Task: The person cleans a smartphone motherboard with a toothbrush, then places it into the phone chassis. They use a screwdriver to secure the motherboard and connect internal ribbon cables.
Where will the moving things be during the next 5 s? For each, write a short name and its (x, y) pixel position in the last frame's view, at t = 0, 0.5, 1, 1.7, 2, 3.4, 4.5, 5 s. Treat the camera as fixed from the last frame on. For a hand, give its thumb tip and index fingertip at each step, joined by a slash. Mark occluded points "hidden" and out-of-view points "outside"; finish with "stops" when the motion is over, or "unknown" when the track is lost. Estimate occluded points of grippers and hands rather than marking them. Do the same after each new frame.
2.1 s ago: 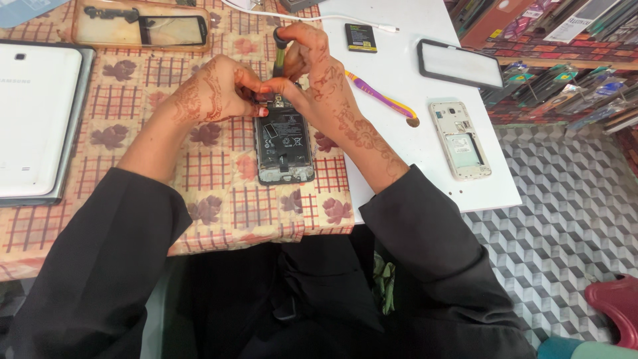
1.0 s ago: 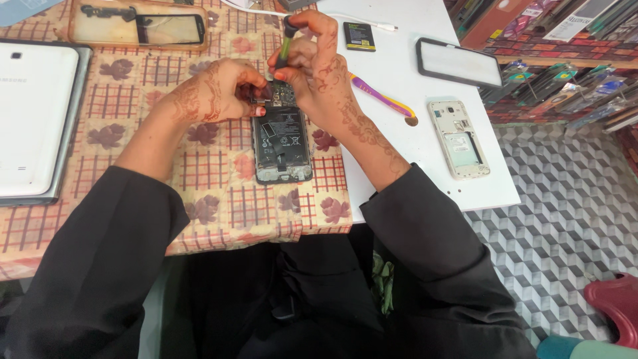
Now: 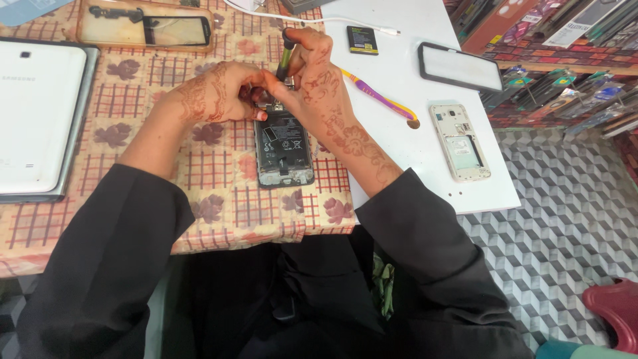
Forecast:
green and black screwdriver: (285, 61) (304, 54) (279, 78) (279, 80) (281, 80) (308, 69) stops
left hand: (265, 120)/(261, 98) (239, 77)/(237, 63) (202, 55)/(202, 46) (207, 59)/(206, 50) (205, 62)/(208, 51) (212, 65)/(212, 55) stops
right hand: (266, 79)/(295, 32) (289, 64)/(336, 15) (276, 89)/(286, 58) (277, 89)/(288, 60) (284, 86)/(295, 55) (308, 71)/(325, 51) (305, 71)/(320, 50) (305, 72)/(318, 51)

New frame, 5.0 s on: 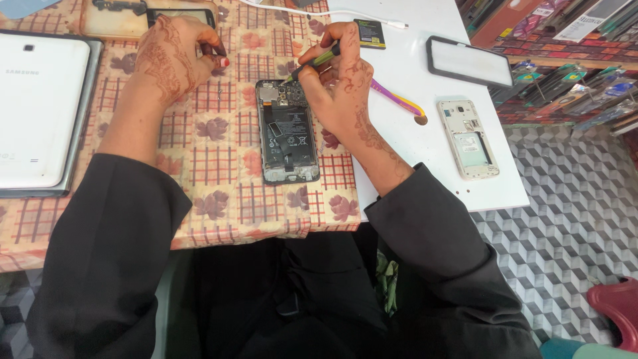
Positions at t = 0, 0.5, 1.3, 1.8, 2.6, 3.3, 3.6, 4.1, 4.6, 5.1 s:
green and black screwdriver: (314, 63) (313, 63) (293, 50) (290, 47) (291, 49) (279, 53) (268, 55) (283, 47) (280, 50) (272, 53)
left hand: (221, 61)/(217, 49) (216, 61)/(219, 51) (227, 64)/(219, 51) (230, 65)/(220, 52) (252, 91)/(251, 66) (267, 117)/(263, 81) (267, 115)/(261, 82) (270, 117)/(265, 82) stops
right hand: (311, 66)/(325, 44) (309, 66)/(325, 44) (281, 66)/(308, 14) (283, 59)/(301, 12) (283, 58)/(303, 24) (285, 62)/(283, 28) (266, 84)/(270, 37) (277, 68)/(287, 16) (274, 72)/(286, 19) (274, 80)/(274, 33)

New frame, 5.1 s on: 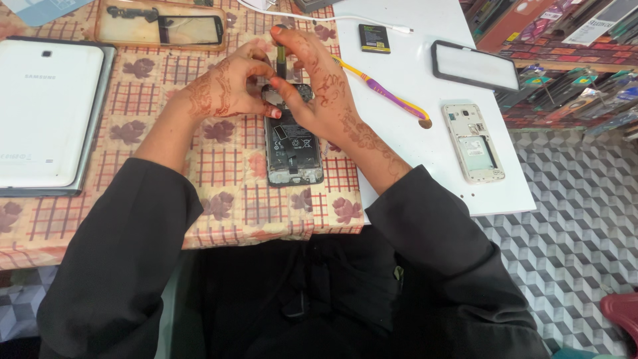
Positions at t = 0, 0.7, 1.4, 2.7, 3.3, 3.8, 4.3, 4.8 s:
green and black screwdriver: (281, 58) (292, 53) (294, 55) (303, 59) (296, 59) (293, 60) (292, 67) (295, 62)
right hand: (282, 84)/(283, 38) (278, 75)/(300, 18) (281, 69)/(307, 20) (288, 69)/(323, 33) (288, 70)/(313, 33) (282, 69)/(308, 31) (282, 79)/(309, 43) (290, 72)/(308, 35)

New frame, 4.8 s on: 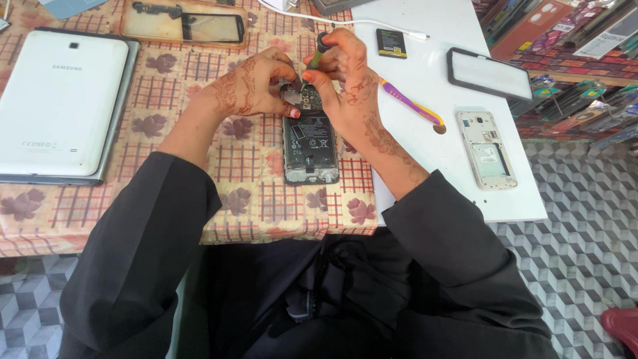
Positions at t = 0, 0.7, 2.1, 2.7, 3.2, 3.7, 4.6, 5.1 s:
green and black screwdriver: (315, 62) (319, 62) (335, 62) (335, 64) (334, 54) (313, 71) (331, 60) (329, 64)
left hand: (294, 118)/(293, 83) (292, 118)/(293, 84) (247, 85)/(241, 63) (253, 104)/(253, 82) (255, 90)/(262, 75) (252, 96)/(258, 80) (260, 98)/(265, 79) (267, 93)/(277, 78)
right hand: (308, 72)/(330, 35) (307, 69)/(333, 41) (321, 64)/(359, 55) (329, 49)/(363, 51) (333, 44)/(371, 22) (314, 63)/(333, 44) (331, 50)/(354, 36) (331, 54)/(353, 37)

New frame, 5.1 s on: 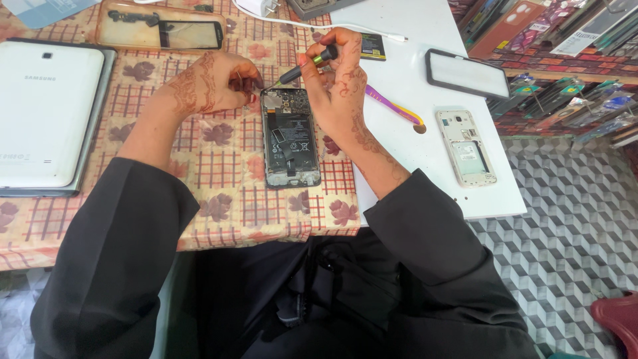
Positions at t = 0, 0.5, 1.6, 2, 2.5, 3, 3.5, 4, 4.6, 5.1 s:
green and black screwdriver: (303, 69) (304, 69) (296, 71) (283, 65) (265, 42) (275, 46) (274, 46) (271, 49) (289, 45) (279, 57)
left hand: (245, 98)/(256, 83) (244, 97)/(259, 85) (257, 88)/(260, 84) (256, 89)/(260, 86) (254, 95)/(261, 89) (252, 96)/(260, 87) (250, 96)/(259, 89) (251, 98)/(256, 91) (267, 109)/(257, 93) (271, 123)/(251, 98)
right hand: (305, 59)/(325, 41) (304, 58)/(324, 42) (299, 60)/(310, 44) (286, 68)/(279, 49) (259, 48)/(267, 5) (265, 60)/(286, 9) (268, 67)/(282, 12) (262, 62)/(274, 17) (280, 73)/(307, 16) (278, 75)/(290, 32)

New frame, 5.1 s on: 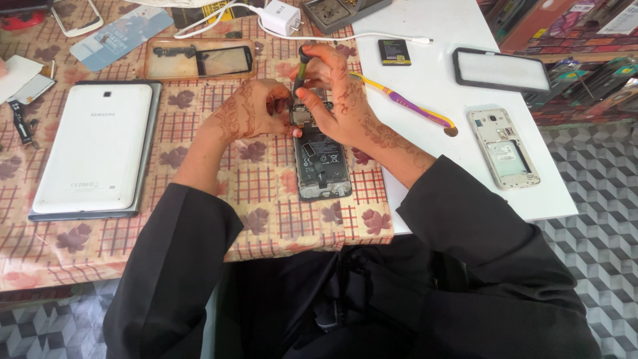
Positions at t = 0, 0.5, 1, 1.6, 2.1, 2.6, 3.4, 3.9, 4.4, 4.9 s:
green and black screwdriver: (301, 76) (301, 77) (297, 88) (302, 74) (300, 76) (300, 83) (303, 73) (302, 71) (306, 70) (308, 68)
left hand: (298, 137)/(277, 116) (299, 141)/(280, 119) (298, 141)/(280, 119) (298, 145)/(282, 121) (298, 146)/(283, 119) (298, 146)/(283, 120) (289, 148)/(287, 116) (257, 106)/(271, 97) (262, 120)/(270, 109) (261, 121)/(270, 110)
right hand: (301, 92)/(310, 52) (301, 88)/(308, 47) (295, 109)/(310, 64) (297, 87)/(307, 40) (295, 93)/(303, 47) (288, 103)/(307, 49) (299, 92)/(309, 43) (296, 95)/(309, 39) (306, 91)/(317, 43) (298, 89)/(319, 39)

